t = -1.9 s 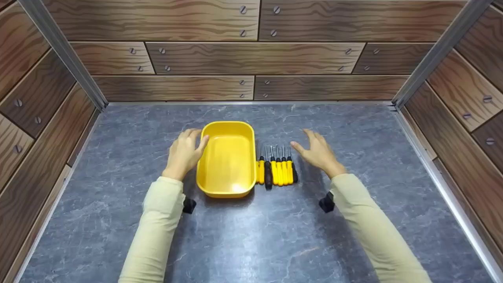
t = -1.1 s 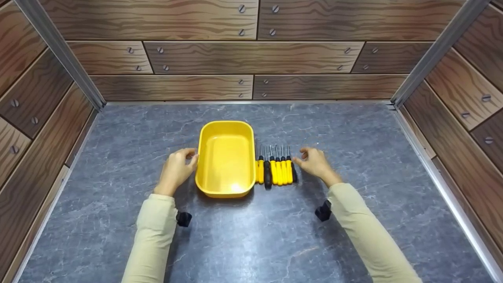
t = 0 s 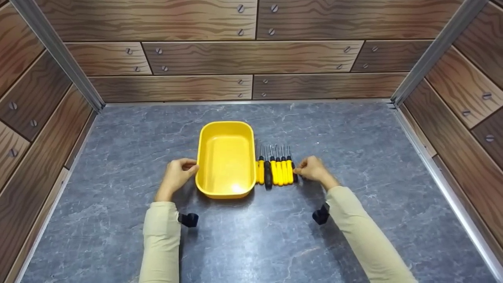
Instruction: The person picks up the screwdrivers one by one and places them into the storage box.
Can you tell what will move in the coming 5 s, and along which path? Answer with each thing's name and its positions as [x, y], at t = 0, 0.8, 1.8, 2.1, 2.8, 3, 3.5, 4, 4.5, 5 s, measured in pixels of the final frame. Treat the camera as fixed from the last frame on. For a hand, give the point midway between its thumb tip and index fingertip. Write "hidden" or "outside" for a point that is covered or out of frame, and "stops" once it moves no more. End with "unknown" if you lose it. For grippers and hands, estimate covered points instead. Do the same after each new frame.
small black screwdriver: [295, 170] [295, 170] [296, 170] [297, 170] [298, 167] [299, 166] [297, 161] [291, 159] [283, 157] [278, 155]
right hand: [303, 175] [303, 177] [304, 178] [303, 176] [306, 173] [307, 172] [304, 168] [297, 167] [290, 165] [284, 164]

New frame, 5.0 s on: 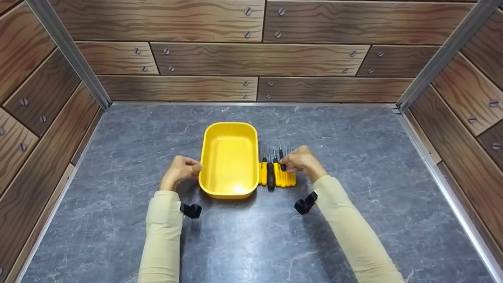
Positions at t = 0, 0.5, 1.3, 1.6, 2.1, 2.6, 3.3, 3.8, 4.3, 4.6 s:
small black screwdriver: [281, 157] [278, 157] [269, 156] [262, 157] [245, 160] [237, 164] [232, 162] [227, 165] [223, 166] [221, 166]
right hand: [287, 166] [284, 165] [274, 164] [268, 165] [252, 168] [243, 171] [240, 170] [235, 172] [231, 172] [229, 172]

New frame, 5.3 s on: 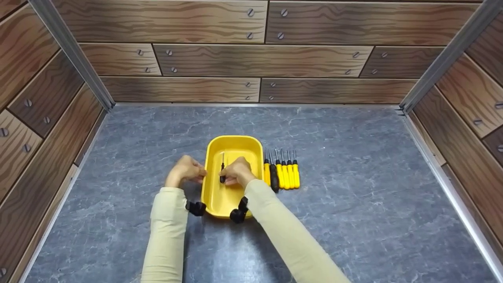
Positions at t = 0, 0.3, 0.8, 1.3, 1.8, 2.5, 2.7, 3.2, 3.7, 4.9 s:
small black screwdriver: [222, 171] [220, 174] [214, 178] stops
right hand: [231, 177] [228, 179] [228, 181] [229, 180] [229, 178] [228, 177] [229, 177] [226, 179] [228, 178] [244, 176]

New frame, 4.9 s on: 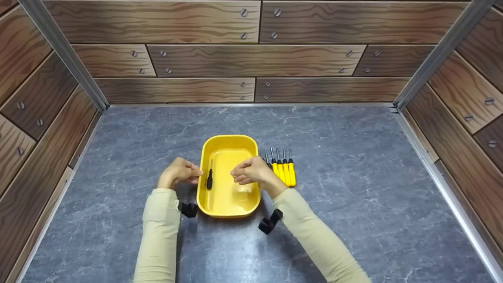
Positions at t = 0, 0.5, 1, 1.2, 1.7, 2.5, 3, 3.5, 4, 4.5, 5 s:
right hand: [239, 175] [248, 175] [258, 173] [263, 172] [275, 172] [293, 174] [299, 174] stops

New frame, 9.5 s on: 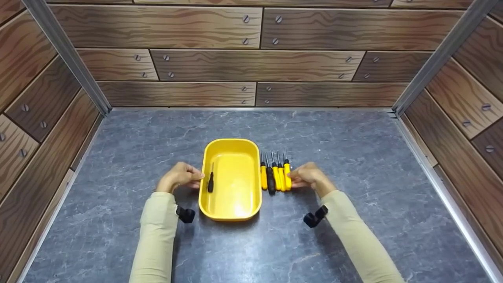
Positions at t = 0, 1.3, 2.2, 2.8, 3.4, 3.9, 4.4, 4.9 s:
yellow-handled screwdriver: [287, 171] [279, 170] [274, 168] [268, 167] [261, 168] [256, 169] [251, 168] [247, 170]
right hand: [294, 180] [286, 177] [281, 176] [274, 175] [267, 176] [264, 176] [259, 177] [254, 178]

